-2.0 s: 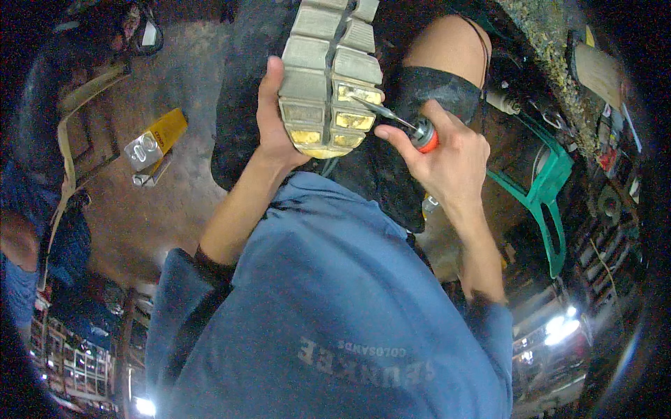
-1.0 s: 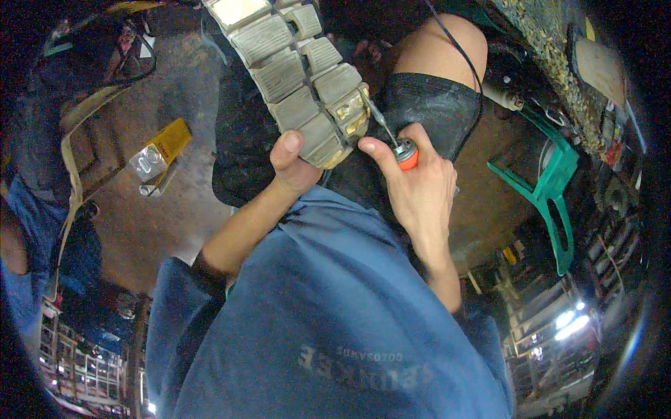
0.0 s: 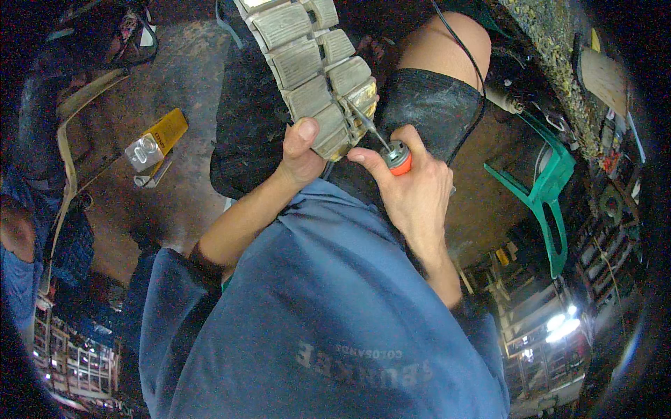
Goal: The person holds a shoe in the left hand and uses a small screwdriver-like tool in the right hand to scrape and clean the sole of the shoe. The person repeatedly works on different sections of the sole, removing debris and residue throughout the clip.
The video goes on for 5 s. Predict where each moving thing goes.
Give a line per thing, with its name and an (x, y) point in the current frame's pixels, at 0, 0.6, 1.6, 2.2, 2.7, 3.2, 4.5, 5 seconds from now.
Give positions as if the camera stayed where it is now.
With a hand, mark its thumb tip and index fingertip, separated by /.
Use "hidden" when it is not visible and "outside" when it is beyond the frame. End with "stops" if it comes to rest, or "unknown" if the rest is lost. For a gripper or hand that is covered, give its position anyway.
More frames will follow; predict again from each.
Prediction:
dark sneaker with gray and yellow sole: (307, 61) (297, 60) (304, 56) (303, 57) (303, 56) (312, 44) (295, 32) (283, 35)
orange rotary tool with pointed bit: (396, 157) (396, 156) (404, 135) (400, 137) (400, 133) (430, 118) (424, 46) (447, 107)
left hand: (305, 125)/(346, 66) (274, 115)/(333, 60) (219, 95)/(298, 55) (221, 92)/(306, 55) (221, 91)/(308, 53) (241, 80)/(323, 50) (235, 79)/(317, 38) (220, 74)/(316, 30)
right hand: (350, 152)/(394, 146) (350, 150)/(392, 149) (354, 142)/(401, 120) (352, 146)/(400, 123) (352, 140)/(399, 118) (378, 114)/(422, 108) (447, 1)/(419, 25) (406, 102)/(422, 93)

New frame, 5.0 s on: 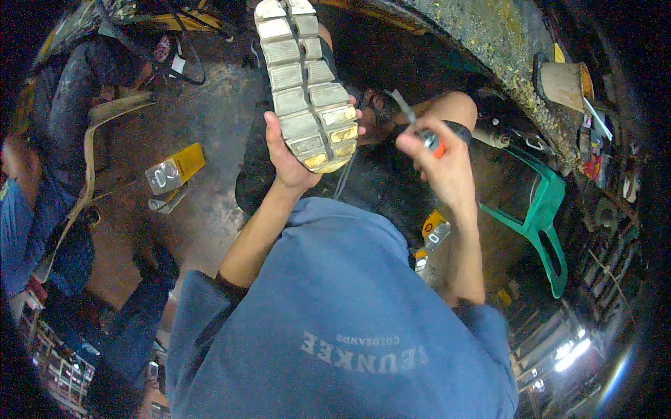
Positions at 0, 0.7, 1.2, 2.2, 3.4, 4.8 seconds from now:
dark sneaker with gray and yellow sole: (304, 86) (299, 100) (299, 97) (299, 111) (303, 115) (300, 95)
orange rotary tool with pointed bit: (430, 142) (395, 176) (458, 147) (398, 155) (393, 153) (413, 175)
left hand: (255, 111)/(328, 84) (240, 104)/(317, 93) (238, 98)/(321, 89) (238, 107)/(315, 91) (237, 113)/(309, 91) (262, 118)/(328, 82)
right hand: (396, 140)/(410, 134) (358, 183)/(380, 147) (419, 146)/(449, 127) (360, 167)/(400, 146) (355, 166)/(393, 142) (368, 177)/(393, 145)

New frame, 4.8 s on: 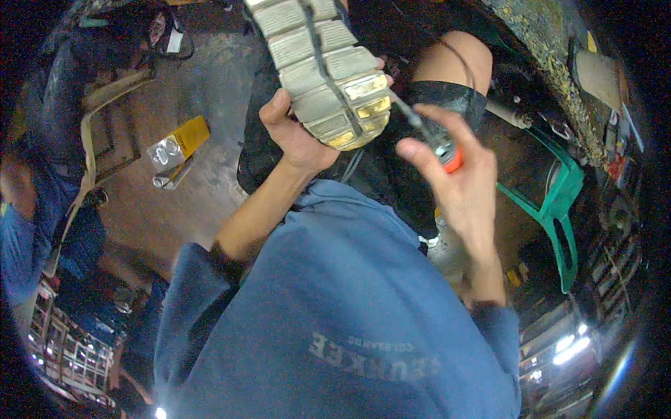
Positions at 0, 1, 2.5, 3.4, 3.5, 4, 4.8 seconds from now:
dark sneaker with gray and yellow sole: (315, 54) (320, 63) (309, 62) (303, 141) (331, 136) (336, 113) (320, 115)
orange rotary tool with pointed bit: (446, 152) (396, 154) (402, 148) (415, 128) (428, 112) (436, 74) (403, 136)
left hand: (270, 81)/(347, 41) (275, 94)/(344, 47) (263, 93)/(337, 46) (346, 30)/(419, 73) (338, 74)/(362, 43) outside/(394, 6) (283, 4)/(362, 9)
right hand: (394, 151)/(423, 115) (356, 144)/(390, 117) (362, 136)/(385, 119) (420, 98)/(399, 75) (428, 76)/(415, 59) (392, 67)/(396, 42) (358, 132)/(383, 93)

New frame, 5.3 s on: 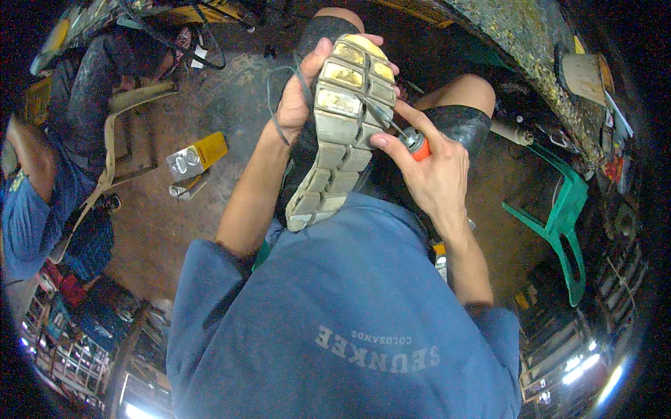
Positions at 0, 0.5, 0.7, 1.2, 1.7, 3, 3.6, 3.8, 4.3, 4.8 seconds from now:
orange rotary tool with pointed bit: (415, 144) (409, 148) (412, 144) (416, 142) (415, 140) (409, 138) (408, 143) (404, 143) (399, 141) (399, 139)
left hand: (318, 33)/(378, 41) (337, 41)/(382, 49) (346, 42)/(384, 51) (352, 44)/(388, 53) (349, 45)/(385, 54) (345, 45)/(383, 56) (326, 44)/(379, 54) (322, 42)/(380, 53) (324, 43)/(378, 54) (329, 44)/(381, 55)
right hand: (374, 140)/(396, 109) (368, 147)/(391, 100) (370, 144)/(393, 101) (372, 142)/(397, 101) (372, 139)/(396, 104) (371, 137)/(393, 99) (370, 143)/(392, 95) (367, 145)/(391, 91) (362, 143)/(388, 89) (355, 144)/(384, 86)

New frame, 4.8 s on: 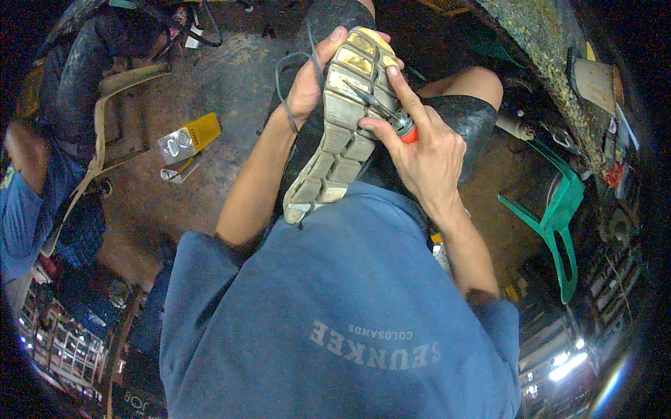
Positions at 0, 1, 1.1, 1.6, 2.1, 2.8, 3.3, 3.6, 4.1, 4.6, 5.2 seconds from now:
orange rotary tool with pointed bit: (405, 127) (413, 122) (414, 122) (408, 123) (408, 124) (411, 124) (411, 120) (409, 130) (407, 128) (431, 83) (419, 45)
left hand: (334, 23)/(389, 38) (340, 28)/(392, 45) (343, 29)/(393, 45) (341, 28)/(391, 46) (338, 27)/(392, 43) (334, 27)/(391, 44) (338, 29)/(391, 44) (333, 26)/(391, 43) (332, 25)/(390, 42) (282, 18)/(367, 20) (292, 19)/(369, 25)
right hand: (358, 130)/(391, 70) (368, 133)/(381, 69) (369, 133)/(382, 70) (360, 129)/(383, 67) (360, 132)/(381, 66) (366, 135)/(384, 69) (368, 127)/(389, 67) (369, 135)/(388, 72) (360, 131)/(389, 69) (432, 42)/(417, 63) outside/(415, 25)

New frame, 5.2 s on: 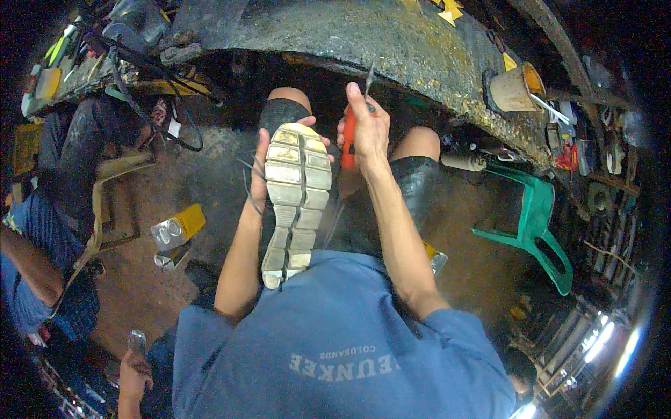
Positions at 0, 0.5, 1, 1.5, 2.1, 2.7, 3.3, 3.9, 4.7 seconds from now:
dark sneaker with gray and yellow sole: (297, 199) (300, 200) (299, 200) (301, 199) (277, 169) (271, 174) (277, 170) (283, 170) (275, 200)
orange rotary tool with pointed bit: (352, 128) (350, 128) (349, 130) (354, 137) (368, 210) (336, 215) (337, 222) (343, 230) (344, 218)
left hand: (254, 126)/(312, 120) (259, 127)/(318, 122) (258, 127)/(318, 123) (256, 126)/(320, 122) (192, 154)/(248, 75) (219, 197)/(221, 102) (229, 183)/(231, 98) (241, 182)/(241, 98) (282, 259)/(272, 132)
right hand: (351, 84)/(347, 110) (349, 86)/(347, 112) (350, 89)/(346, 115) (352, 103)/(349, 125) (332, 217)/(343, 161) (300, 222)/(330, 158) (299, 232)/(330, 157) (309, 246)/(333, 175) (306, 244)/(308, 171)

